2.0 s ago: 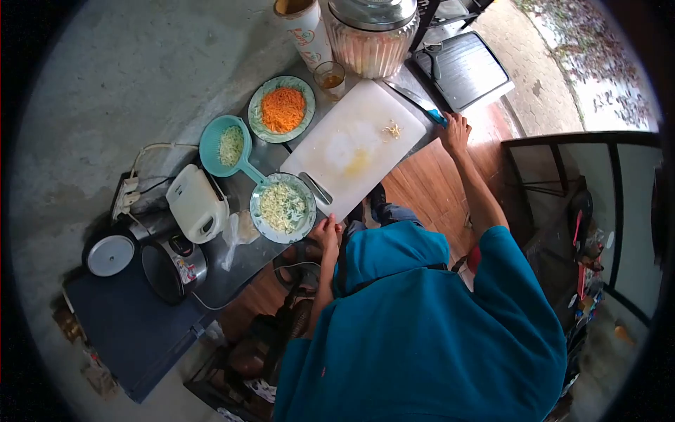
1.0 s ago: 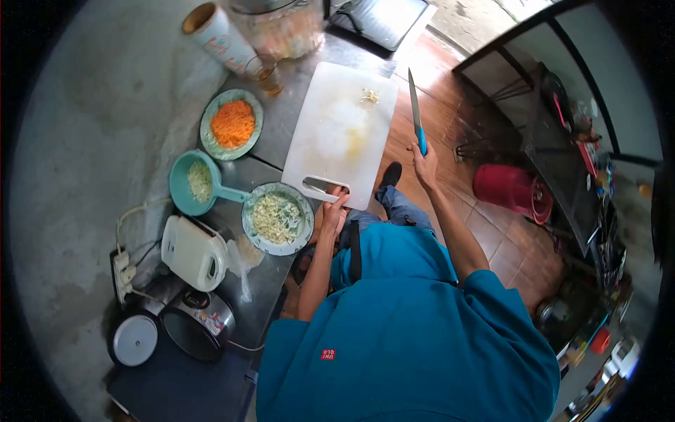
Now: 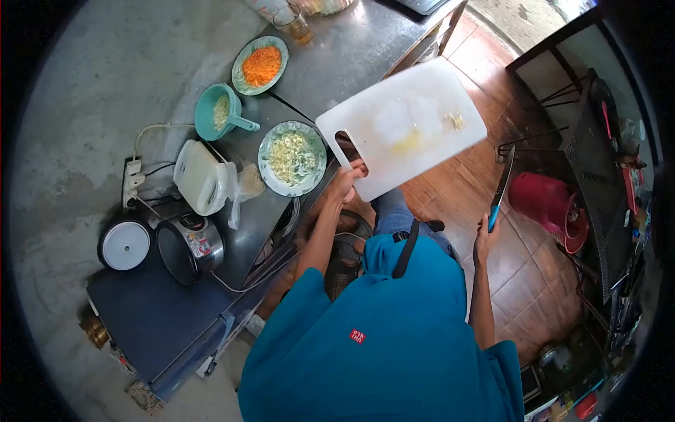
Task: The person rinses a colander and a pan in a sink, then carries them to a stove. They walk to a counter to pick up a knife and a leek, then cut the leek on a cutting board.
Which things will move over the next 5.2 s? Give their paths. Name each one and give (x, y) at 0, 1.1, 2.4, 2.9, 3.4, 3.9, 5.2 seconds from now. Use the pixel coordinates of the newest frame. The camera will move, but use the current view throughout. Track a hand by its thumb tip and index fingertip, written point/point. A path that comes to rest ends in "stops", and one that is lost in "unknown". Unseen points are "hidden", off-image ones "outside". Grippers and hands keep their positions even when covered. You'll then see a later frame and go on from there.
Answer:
white plastic cutting board: (402, 127) (513, 231) (567, 263) (569, 272) (573, 272) (574, 280) (566, 292)
blue-handled kitchen knife: (502, 190) (505, 319) (576, 271) (571, 279) (577, 272) (578, 269) (579, 282)
left hand: (361, 176)/(369, 162) (472, 245)/(480, 234) (558, 290)/(561, 285) (564, 295)/(566, 289) (570, 292)/(571, 290) (573, 298)/(571, 295) (554, 318)/(555, 316)
right hand: (486, 214)/(483, 219) (503, 326)/(502, 322) (579, 285)/(578, 283) (577, 288)/(577, 284) (581, 283)/(580, 282) (581, 273)/(581, 269) (581, 288)/(575, 291)

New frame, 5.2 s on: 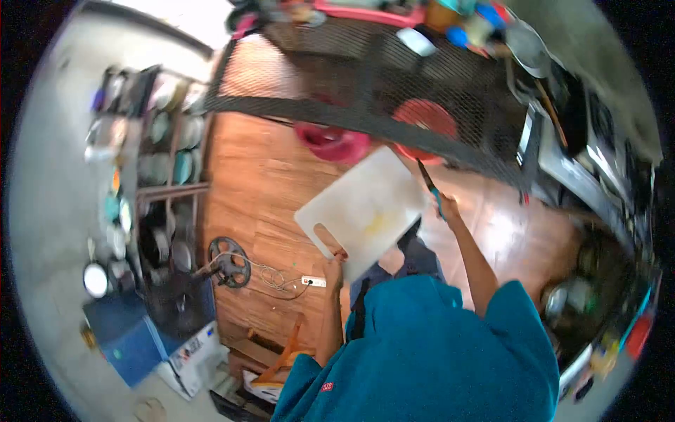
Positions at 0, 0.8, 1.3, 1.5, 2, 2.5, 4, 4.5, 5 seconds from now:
white plastic cutting board: (362, 211) (195, 222) (152, 179) (146, 169) (140, 160) (135, 156) stops
blue-handled kitchen knife: (429, 185) (261, 176) (153, 127) (137, 128) (138, 141) (135, 145) (135, 145) (132, 144) (112, 130)
empty green-patterned plate: hidden (113, 179) hidden hidden hidden hidden (167, 121) (151, 111) (132, 108)
left hand: (340, 256)/(343, 253) (194, 266)/(193, 259) (142, 215)/(143, 208) (138, 203)/(140, 197) (128, 190)/(130, 191) (137, 158)/(129, 151) (142, 157)/(133, 153) (144, 152)/(136, 142) (117, 135)/(114, 130)
right hand: (438, 191)/(434, 201) (269, 188)/(276, 186) (151, 137)/(157, 133) (135, 138)/(141, 133) (137, 145)/(138, 139) (155, 123)/(160, 119) (179, 123)/(181, 122) (168, 112)/(170, 111) (161, 108)/(164, 107)

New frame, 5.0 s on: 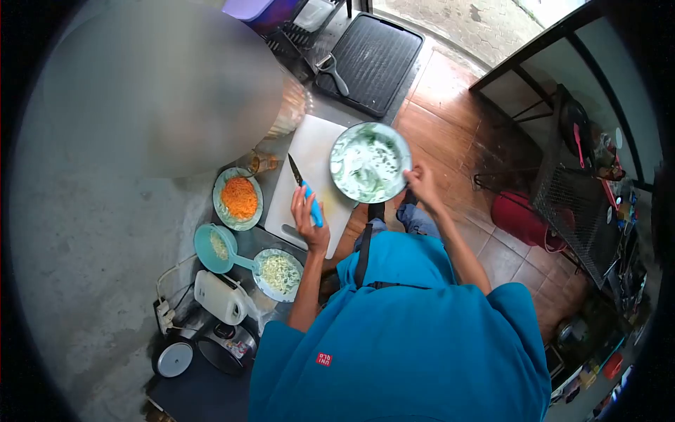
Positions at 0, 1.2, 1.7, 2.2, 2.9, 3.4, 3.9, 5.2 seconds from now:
blue-handled kitchen knife: (305, 190) (541, 312) (563, 330) (550, 384) (547, 417) (519, 411) (514, 416) outside
left hand: (321, 204)/(316, 193) (531, 316)/(534, 307) (544, 353)/(546, 348) (564, 375)/(562, 374) (565, 386)/(563, 387) (561, 398)/(561, 396) (556, 404)/(556, 401) (553, 412)/(553, 411)
right hand: (405, 171)/(408, 170) (518, 326)/(529, 315) (542, 343)/(545, 340) (547, 382)/(545, 379) (543, 415)/(543, 412) (518, 411)/(515, 409) (517, 416)/(514, 415) outside

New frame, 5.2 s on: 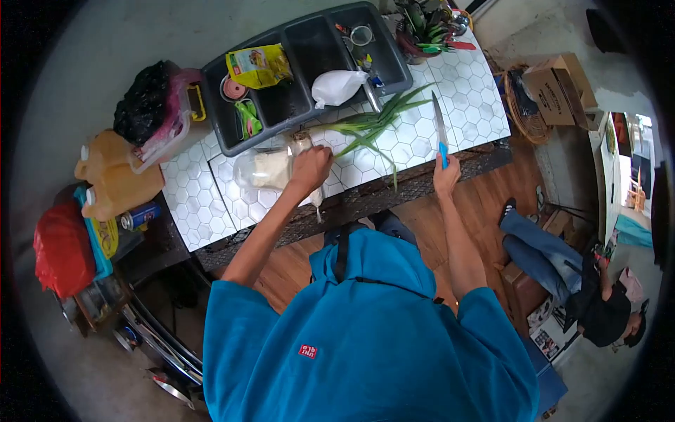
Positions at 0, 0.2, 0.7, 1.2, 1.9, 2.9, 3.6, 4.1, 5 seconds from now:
blue-handled kitchen knife: (440, 131) (438, 128) (436, 140) (396, 154) (434, 171) (428, 178) (469, 244) (485, 337) (472, 408)
single leek stalk: (362, 141) (349, 167) (334, 165) (327, 176) (391, 162) (387, 167) (445, 233) (492, 337) (501, 399)
clear plastic bag of tofu: (266, 169) (266, 169) (266, 169) (266, 169) (266, 169) (272, 173) (287, 188) (266, 178) hidden
left hand: (328, 159)/(325, 156) (312, 187)/(310, 187) (322, 214)/(325, 209) (362, 205)/(364, 197) (243, 187)/(227, 195) (245, 182)/(245, 182) (264, 186)/(257, 194) (246, 194)/(232, 201) (496, 393)/(495, 392)
right hand: (439, 154)/(445, 156) (435, 153)/(443, 155) (428, 162)/(429, 169) (382, 206)/(394, 208) (403, 226)/(420, 226) (399, 227)/(411, 225) (432, 270)/(437, 274) (460, 340)/(461, 343) (468, 406)/(467, 403)

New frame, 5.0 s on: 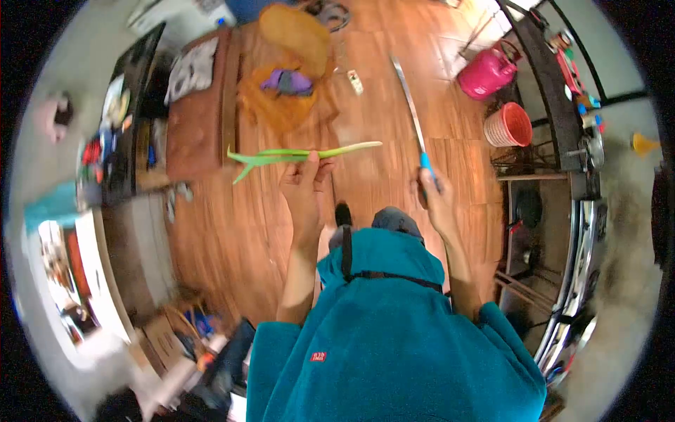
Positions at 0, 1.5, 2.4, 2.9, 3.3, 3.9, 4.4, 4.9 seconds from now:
blue-handled kitchen knife: (413, 120) outside outside outside outside outside outside outside
single leek stalk: (304, 155) outside outside outside outside outside stops
left hand: (314, 156)/(317, 148) outside outside outside outside outside stops
right hand: (416, 173)/(411, 180) outside outside outside outside outside outside outside

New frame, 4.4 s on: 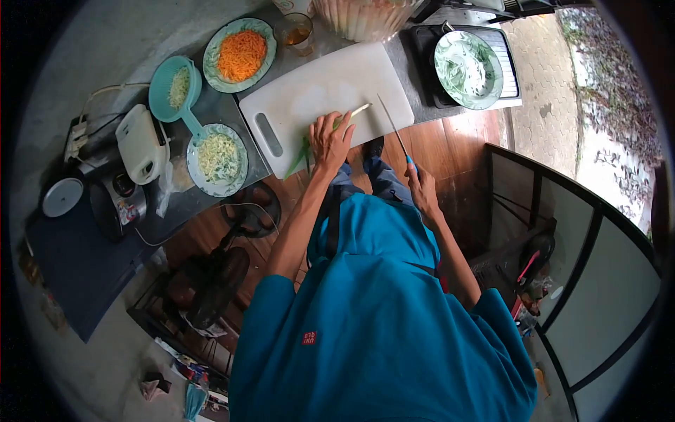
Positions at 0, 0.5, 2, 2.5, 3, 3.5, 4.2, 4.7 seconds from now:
blue-handled kitchen knife: (397, 133) (380, 135) (370, 137) (381, 137) (412, 147) (353, 154) (372, 119) (366, 113)
single leek stalk: (325, 133) (318, 130) (317, 124) (320, 130) (313, 136) (312, 133) (305, 128) (287, 133)
left hand: (351, 126)/(349, 116) (355, 110)/(356, 107) (322, 127)/(322, 121) (322, 133)/(322, 127) (319, 140)/(322, 135) (316, 137)/(320, 131) (301, 140)/(297, 128) (289, 150)/(289, 130)
right hand: (411, 164)/(409, 176) (393, 165)/(393, 175) (386, 167)/(386, 186) (395, 168)/(399, 181) (408, 168)/(398, 185) (372, 179)/(382, 185) (381, 146)/(389, 158) (362, 154)/(371, 154)

